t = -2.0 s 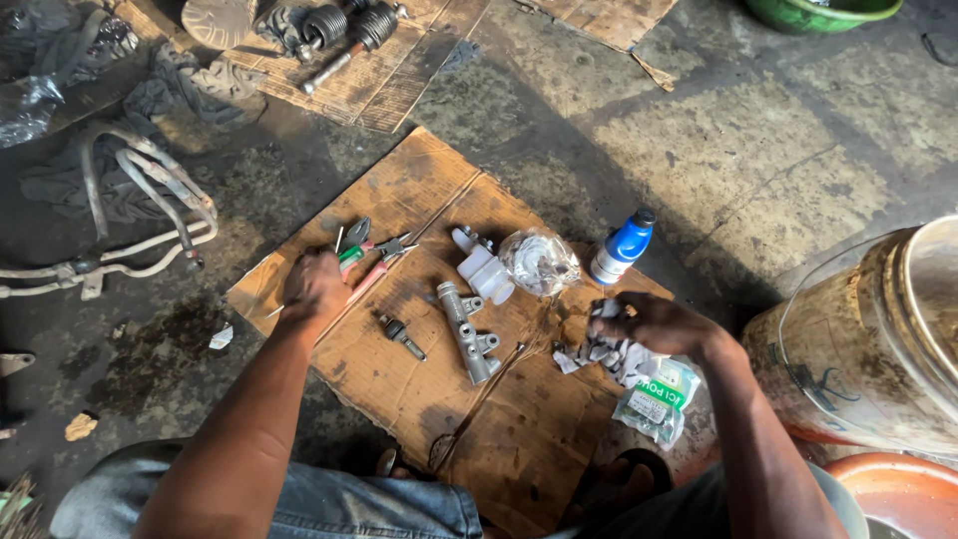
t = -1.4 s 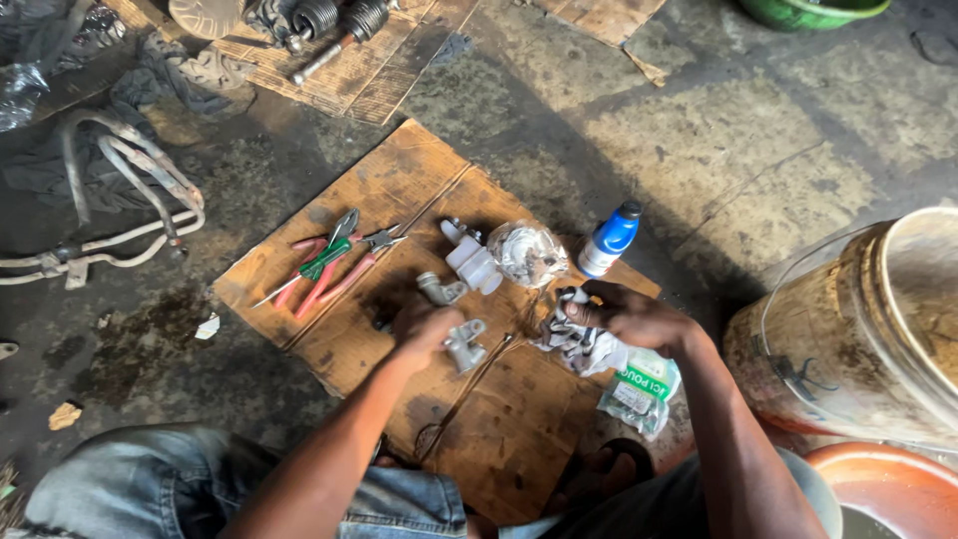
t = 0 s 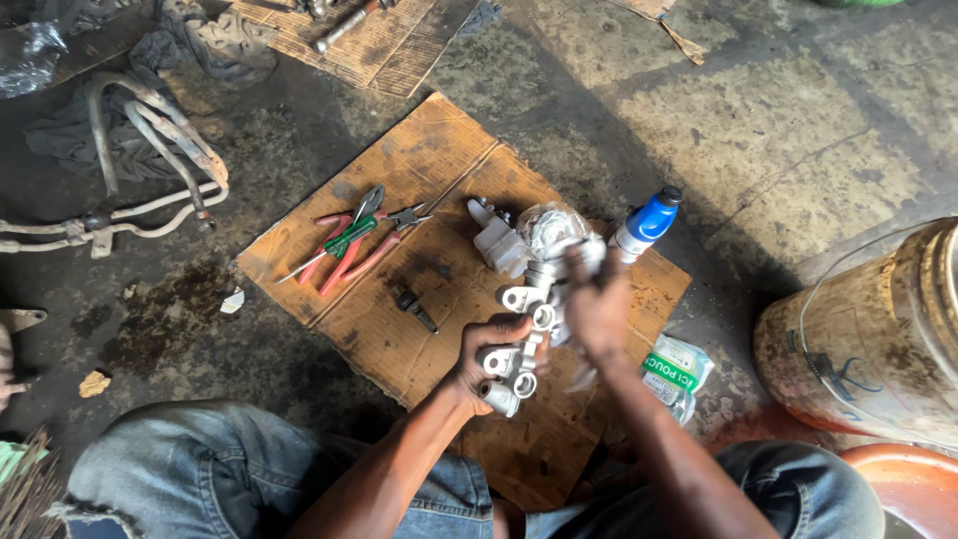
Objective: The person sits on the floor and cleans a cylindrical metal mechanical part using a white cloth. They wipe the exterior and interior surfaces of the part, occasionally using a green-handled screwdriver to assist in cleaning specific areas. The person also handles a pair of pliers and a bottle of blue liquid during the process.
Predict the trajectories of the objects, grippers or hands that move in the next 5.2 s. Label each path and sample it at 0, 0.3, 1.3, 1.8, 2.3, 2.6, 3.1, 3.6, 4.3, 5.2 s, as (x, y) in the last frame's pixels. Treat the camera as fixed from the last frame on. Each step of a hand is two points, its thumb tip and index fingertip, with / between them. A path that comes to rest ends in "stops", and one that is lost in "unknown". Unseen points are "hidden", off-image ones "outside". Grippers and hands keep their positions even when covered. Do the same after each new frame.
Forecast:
cylindrical metal part: (524, 332) (495, 311) (493, 349) (514, 361) (523, 338) (493, 332) (488, 304) (451, 296) (458, 281) (432, 288)
white striped cloth: (576, 284) (548, 306) (545, 302) (529, 312) (576, 335) (587, 292) (493, 338) (508, 341) (489, 313) (540, 336)
left hand: (523, 312)/(540, 332) (494, 284)/(519, 301) (505, 332)/(514, 359) (526, 382)/(516, 361) (520, 359)/(520, 338) (510, 350)/(490, 322) (481, 262)/(522, 297) (433, 245)/(468, 260) (465, 252)/(475, 269) (411, 253)/(445, 272)
right hand: (571, 256)/(588, 253) (565, 293)/(560, 280) (545, 292)/(539, 271) (533, 300)/(525, 292) (552, 299)/(534, 292) (586, 264)/(588, 246) (528, 358)/(520, 296) (522, 369)/(489, 327) (509, 381)/(476, 351) (554, 333)/(533, 286)

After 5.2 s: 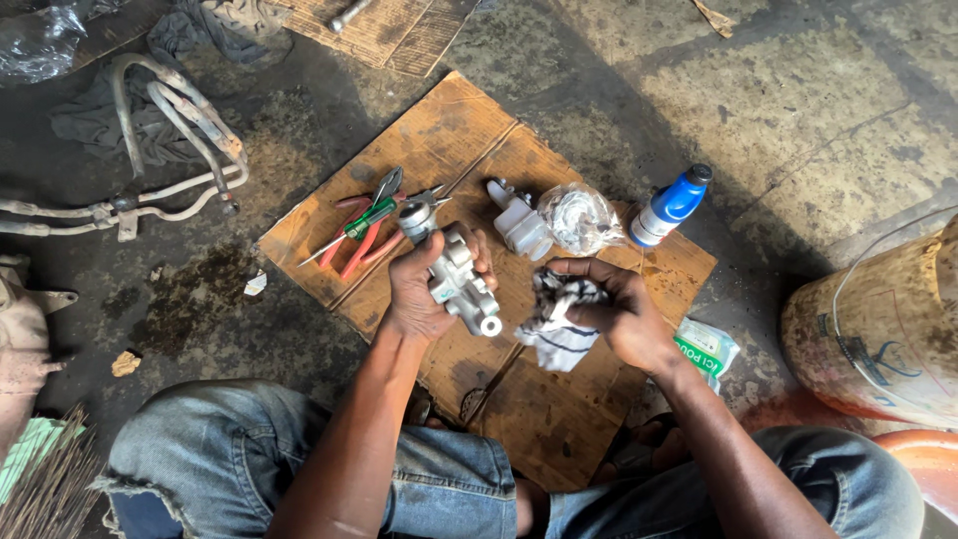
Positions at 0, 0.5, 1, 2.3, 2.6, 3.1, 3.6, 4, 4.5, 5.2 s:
cylindrical metal part: (452, 269) (474, 287) (488, 272) (497, 274) (484, 289) (500, 285) (494, 307) (481, 276) (462, 273) (479, 290)
white striped cloth: (560, 320) (517, 353) (526, 331) (524, 348) (537, 302) (566, 300) (539, 254) (556, 308) (551, 310) (506, 342)
left hand: (430, 236)/(463, 255) (469, 244)/(501, 262) (473, 240)/(495, 251) (480, 234)/(503, 257) (480, 243)/(503, 262) (497, 248)/(526, 260) (505, 257)/(514, 288) (471, 245)/(493, 262) (443, 235)/(469, 247) (469, 242)/(489, 262)
right hand: (574, 317)/(553, 270) (507, 343)/(505, 310) (528, 328)/(558, 310) (532, 329)/(526, 291) (544, 334)/(525, 281) (608, 265)/(567, 238) (559, 316)/(521, 270) (585, 277)/(555, 274) (583, 281)/(547, 284) (539, 312)/(526, 291)

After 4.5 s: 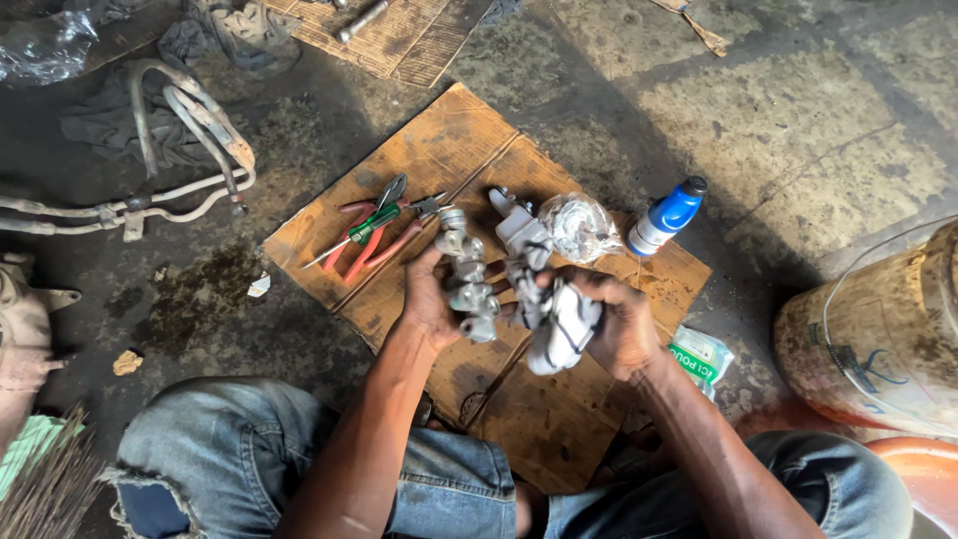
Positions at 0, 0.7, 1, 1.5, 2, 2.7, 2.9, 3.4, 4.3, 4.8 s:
cylindrical metal part: (467, 275) (483, 292) (466, 289) (459, 288) (443, 288) hidden hidden hidden (446, 293) (478, 279)
white striped cloth: (554, 311) (508, 343) (511, 339) (501, 343) (485, 338) (478, 365) (476, 364) (498, 302) (494, 344) (500, 341)
red-handled combination pliers: (382, 207) (382, 207) (382, 207) (382, 207) (382, 207) (382, 207) (382, 207) (382, 207) (421, 203) (475, 209)
slim green-handled screwdriver: (364, 229) (364, 229) (364, 229) (364, 229) (365, 236) (350, 263) (342, 272) hidden hidden (534, 245)
thick green-handled screwdriver: (368, 226) (368, 226) (368, 226) (368, 226) (380, 222) (270, 278) (270, 278) (270, 278) (384, 259) (442, 282)
left hand: (449, 238)/(474, 250) (474, 245)/(493, 266) (456, 248)/(478, 268) (443, 252)/(453, 265) (417, 252)/(433, 266) (400, 277)/(439, 265) (396, 270)/(432, 260) (403, 264)/(435, 256) (407, 266)/(429, 262) (458, 240)/(486, 261)
right hand: (585, 284)/(550, 287) (541, 314)/(528, 294) (544, 292)/(539, 286) (451, 216)/(442, 199) (407, 205)/(404, 200) (370, 246)/(355, 250) (353, 254)/(347, 259) (316, 245)/(301, 234) (415, 237)/(384, 219) (527, 258)/(509, 217)

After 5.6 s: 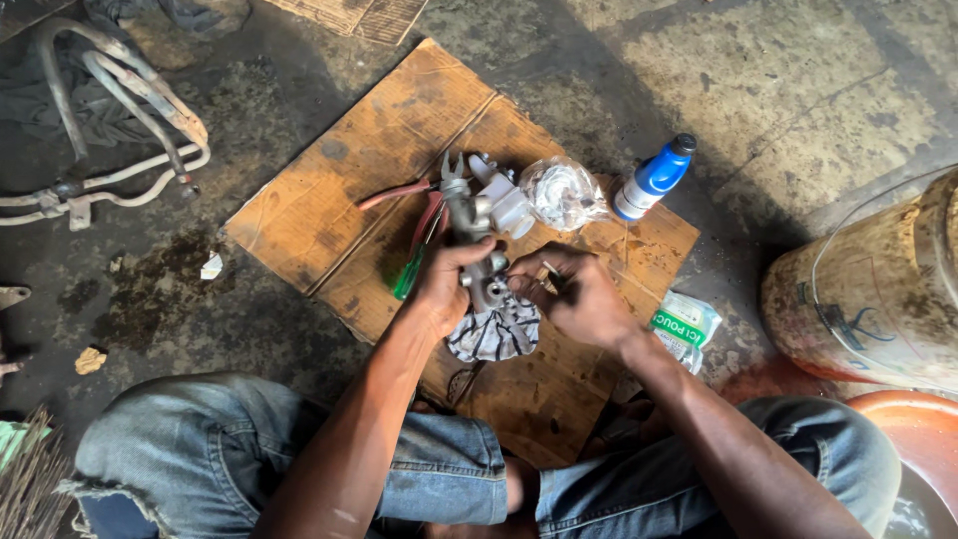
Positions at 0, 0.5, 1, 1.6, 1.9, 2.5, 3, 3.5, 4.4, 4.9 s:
cylindrical metal part: (472, 243) (479, 248) (477, 248) (468, 239) (470, 243) (473, 249) (464, 250) (446, 246) (453, 242) (458, 245)
slim green-handled screwdriver: (551, 271) (557, 269) (545, 277) (556, 277) (548, 282) (540, 303) (533, 307) (551, 297) (538, 303) (515, 312)
left hand: (486, 240)/(493, 234) (501, 289)/(494, 218) (503, 289)/(499, 215) (490, 275)/(479, 219) (495, 283)/(484, 217) (482, 280)/(490, 240) (476, 270)/(482, 251) (466, 270)/(472, 244) (466, 270)/(470, 243) (470, 270)/(476, 254)
right hand: (526, 290)/(508, 276) (526, 293)/(518, 265) (531, 295)/(517, 263) (556, 292)/(530, 275) (549, 301)/(526, 280) (539, 321)/(508, 301) (533, 317)/(507, 297) (547, 309)/(523, 291) (547, 320)/(533, 287) (515, 313)/(512, 297)

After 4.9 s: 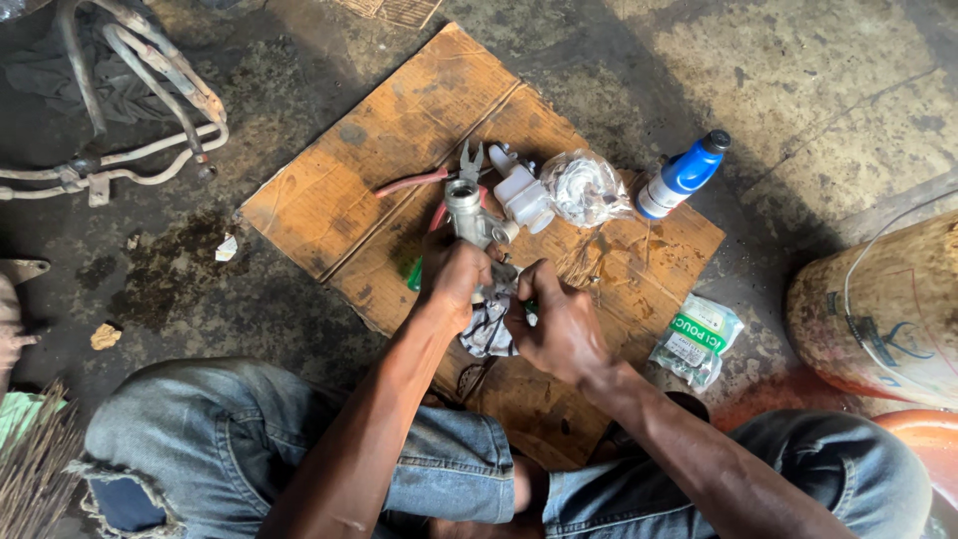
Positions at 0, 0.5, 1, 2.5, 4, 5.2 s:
cylindrical metal part: (473, 240) (470, 238) (462, 234) (486, 259) (467, 304) (528, 241)
white striped cloth: (491, 325) (497, 322) (501, 319) (499, 320) (513, 319) (489, 342)
slim green-handled screwdriver: (530, 310) (541, 304) (556, 299) hidden hidden hidden
left hand: (485, 265)/(492, 249) (480, 265)/(486, 240) (477, 262)/(485, 228) (479, 194)/(503, 231) (502, 228)/(490, 252) (462, 290)/(509, 175)
right hand: (530, 311)/(528, 295) (547, 322)/(544, 294) (554, 310)/(565, 286) (525, 290)/(515, 291) (532, 280)/(543, 282) (505, 311)/(502, 313)

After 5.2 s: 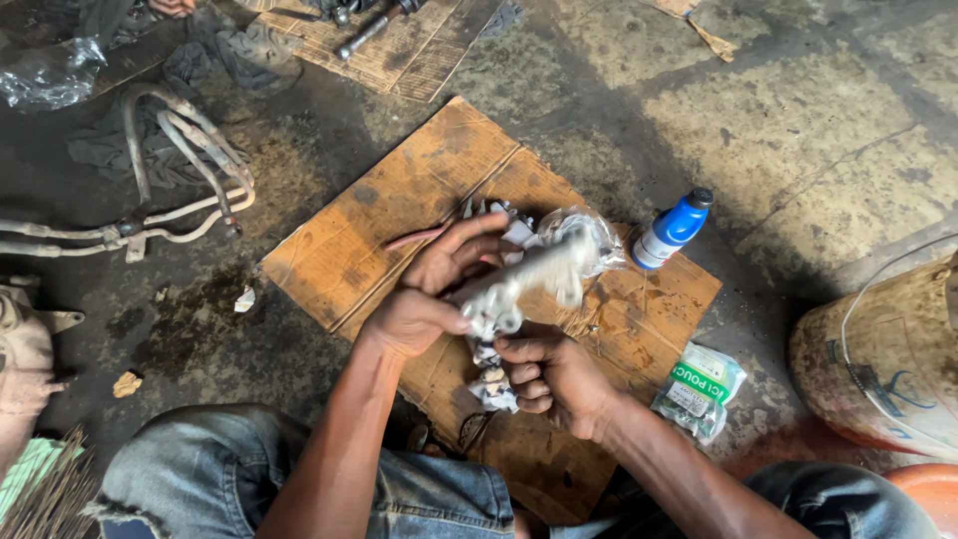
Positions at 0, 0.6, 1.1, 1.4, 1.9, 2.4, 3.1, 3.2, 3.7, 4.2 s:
cylindrical metal part: (521, 281) (475, 336) (486, 308) (474, 275) (445, 252) (428, 227) (442, 244) (446, 249) (499, 251) (505, 273)
white striped cloth: (491, 377) (505, 359) (513, 348) (529, 248) (559, 197) (656, 250) (547, 343) stops
left hand: (460, 326)/(504, 222) (491, 253)/(498, 277) (486, 277)/(501, 292) (484, 282)/(475, 225) (426, 252)/(432, 212) (415, 248)/(425, 229) (461, 281)/(471, 244) (474, 292)/(475, 249) (512, 313)/(494, 241) (495, 298)/(489, 248)
right hand: (506, 348)/(504, 350) (512, 342)/(513, 337) (526, 325)/(527, 326) (519, 321)/(515, 323) (705, 234)/(709, 231) (862, 228)/(835, 237) (576, 308)/(570, 305) (574, 309)/(568, 306) (558, 301)/(550, 294) (566, 317)/(541, 289)

